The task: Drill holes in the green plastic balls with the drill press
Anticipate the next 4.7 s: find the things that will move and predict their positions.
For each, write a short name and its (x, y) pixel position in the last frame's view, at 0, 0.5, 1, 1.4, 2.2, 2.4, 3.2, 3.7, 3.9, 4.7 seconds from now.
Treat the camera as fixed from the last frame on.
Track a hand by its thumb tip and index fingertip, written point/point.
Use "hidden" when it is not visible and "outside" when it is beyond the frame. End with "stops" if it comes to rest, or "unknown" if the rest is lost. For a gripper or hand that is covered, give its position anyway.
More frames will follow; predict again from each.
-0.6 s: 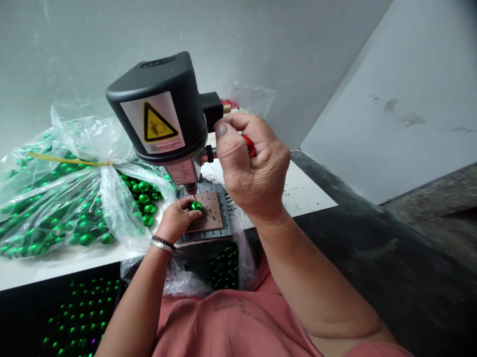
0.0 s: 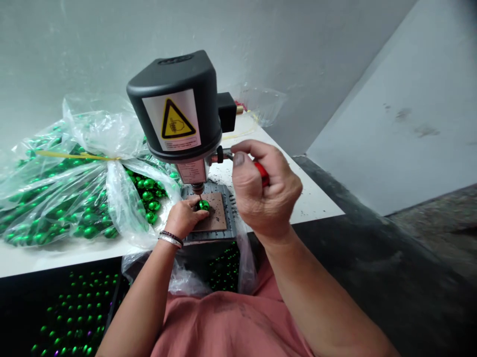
drill press lever with red handle: (260, 173) (255, 189) (253, 195) (244, 177) (256, 158) (265, 158) (259, 100) (249, 83) (250, 82) (259, 169)
shiny green plastic ball: hidden hidden hidden hidden (179, 215) (186, 212) (195, 207) (201, 207) stops
left hand: (208, 211)/(204, 203) (207, 211)/(205, 199) (206, 212)/(205, 202) (206, 212)/(204, 202) (171, 204)/(177, 205) (186, 213)/(185, 202) (199, 211)/(197, 201) (202, 211)/(204, 200) (208, 211)/(208, 199) (208, 212)/(206, 197)
right hand: (237, 160)/(231, 150) (237, 178)/(230, 167) (239, 186)/(229, 176) (240, 172)/(228, 163) (238, 138)/(227, 140) (239, 138)/(227, 139) (235, 75)/(237, 119) (223, 66)/(238, 100) (223, 64)/(239, 99) (240, 160)/(233, 145)

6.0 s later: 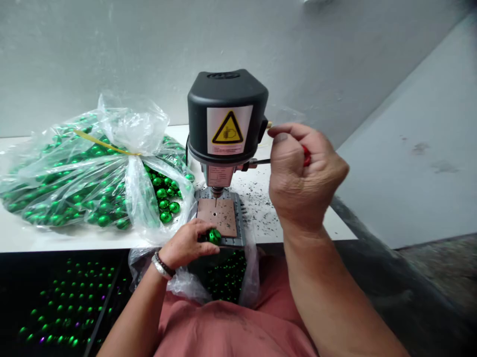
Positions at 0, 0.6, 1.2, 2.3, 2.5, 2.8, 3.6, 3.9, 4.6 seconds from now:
drill press lever with red handle: (303, 156) (302, 159) (302, 165) (301, 167) (302, 167) (301, 167) (285, 198) (281, 204) (304, 159)
shiny green plastic ball: (174, 207) (178, 205) (204, 213) (211, 209) (214, 209) (219, 210) (217, 211) (217, 211) (214, 214)
shiny green plastic ball: (166, 217) (180, 224) (193, 231) hidden hidden hidden hidden hidden hidden
left hand: (218, 248)/(218, 227) (180, 209)/(179, 199) (201, 208)/(205, 206) (212, 212)/(210, 205) (214, 214)/(213, 203) (218, 214)/(218, 204) (219, 216)/(217, 204) (219, 216)/(217, 208) (215, 217)/(213, 211)
right hand: (282, 136)/(268, 131) (282, 142)/(270, 135) (282, 147)/(273, 139) (285, 149)/(273, 139) (285, 150)/(275, 140) (284, 150)/(273, 140) (267, 187)/(263, 172) (264, 195)/(260, 180) (283, 134)/(268, 132)

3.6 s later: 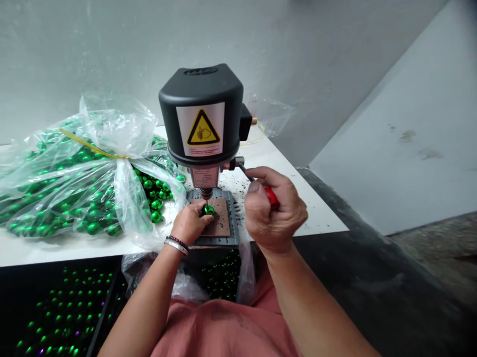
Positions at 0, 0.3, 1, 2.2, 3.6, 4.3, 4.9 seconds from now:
drill press lever with red handle: (270, 196) (266, 202) (284, 156) (284, 161) (283, 165) stops
shiny green plastic ball: hidden hidden hidden (177, 257) (204, 213) (204, 212) (209, 211)
left hand: (211, 216)/(210, 203) (211, 216)/(210, 207) (207, 217)/(205, 210) (174, 222)/(189, 232) (206, 218)/(205, 204) (206, 216)/(204, 205) (212, 216)/(211, 202)
right hand: (252, 186)/(247, 171) (250, 194)/(244, 179) (262, 130)/(248, 130) (262, 141)/(249, 138) (263, 149)/(252, 141) (262, 151)/(252, 143) (260, 154)/(252, 145)

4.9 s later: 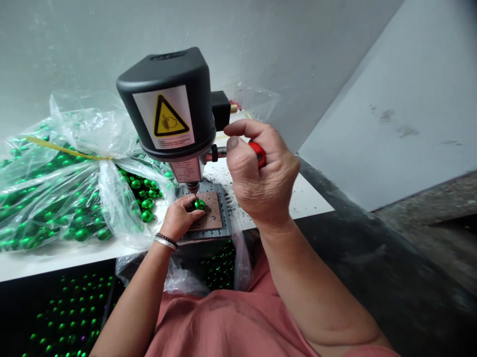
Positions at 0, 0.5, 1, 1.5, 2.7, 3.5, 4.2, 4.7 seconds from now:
drill press lever with red handle: (256, 155) (252, 181) (248, 190) (257, 141) (257, 140) (256, 148) (257, 113) (253, 105)
shiny green plastic ball: hidden hidden hidden hidden hidden (189, 208) (199, 206) (199, 205)
left hand: (203, 211)/(201, 197) (203, 211)/(203, 198) (202, 211)/(202, 199) (202, 213)/(201, 199) (161, 204)/(152, 194) (193, 213)/(186, 198) (202, 212)/(201, 200) (203, 212)/(201, 204)
right hand: (233, 141)/(226, 133) (232, 171)/(221, 159) (233, 182)/(223, 173) (232, 133)/(219, 132) (232, 127)/(219, 125) (232, 138)/(222, 130) (227, 96)/(222, 115) (225, 86)/(227, 121)

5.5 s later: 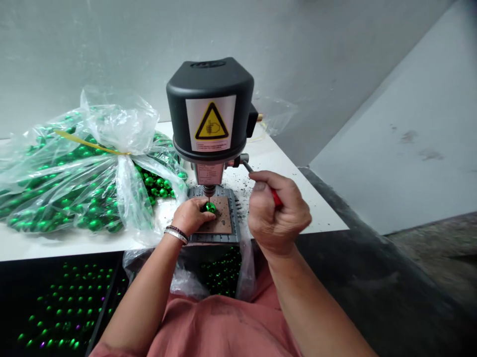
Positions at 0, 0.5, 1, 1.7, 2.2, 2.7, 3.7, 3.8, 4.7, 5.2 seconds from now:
drill press lever with red handle: (275, 197) (270, 203) (294, 138) (294, 141) (294, 143) (293, 146) (283, 93) (287, 98) (273, 200) (272, 202)
shiny green plastic ball: (210, 208) (211, 208) (209, 212) (213, 241) hidden hidden hidden hidden hidden hidden
shiny green plastic ball: hidden hidden hidden hidden (190, 228) (201, 211) (210, 208) stops
left hand: (214, 215)/(211, 211) (214, 215)/(211, 211) (211, 219)/(210, 207) (217, 254)/(216, 224) (191, 215)/(190, 214) (207, 215)/(201, 203) (212, 214)/(207, 203) stops
right hand: (257, 188)/(250, 177) (253, 198)/(245, 188) (271, 123)/(251, 131) (267, 129)/(249, 129) (269, 129)/(252, 128) (270, 131)/(255, 134) (266, 77)/(257, 108) (269, 83)/(268, 115) (254, 190)/(252, 189) (256, 190)/(252, 189)

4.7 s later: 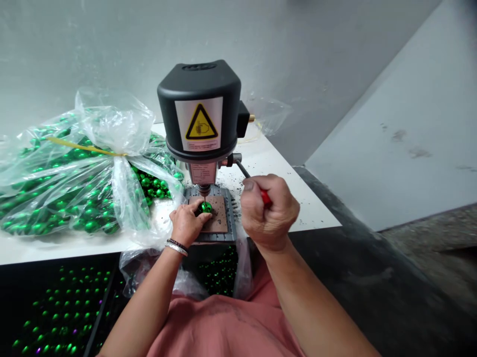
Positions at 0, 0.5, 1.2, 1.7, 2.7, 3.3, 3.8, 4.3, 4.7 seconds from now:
drill press lever with red handle: (264, 197) (263, 200) (281, 126) (281, 130) (282, 137) (281, 143) (281, 143) (285, 132) (279, 155)
shiny green plastic ball: (206, 208) (206, 208) (204, 231) (206, 246) hidden hidden hidden hidden hidden
shiny green plastic ball: hidden hidden hidden hidden hidden (159, 195) (197, 208) (206, 208) (206, 207)
left hand: (210, 213)/(205, 201) (209, 213)/(203, 201) (207, 241)/(205, 221) (209, 259)/(207, 231) (173, 205)/(172, 195) (161, 196)/(163, 196) (204, 210)/(195, 206) (209, 213)/(204, 204) (210, 212)/(205, 204)
right hand: (247, 188)/(245, 187) (248, 188)/(244, 187) (257, 105)/(251, 131) (256, 110)/(250, 131) (256, 114)/(251, 132) (260, 121)/(254, 140) (261, 122)/(257, 144) (260, 111)/(261, 140) (258, 138)/(259, 156)

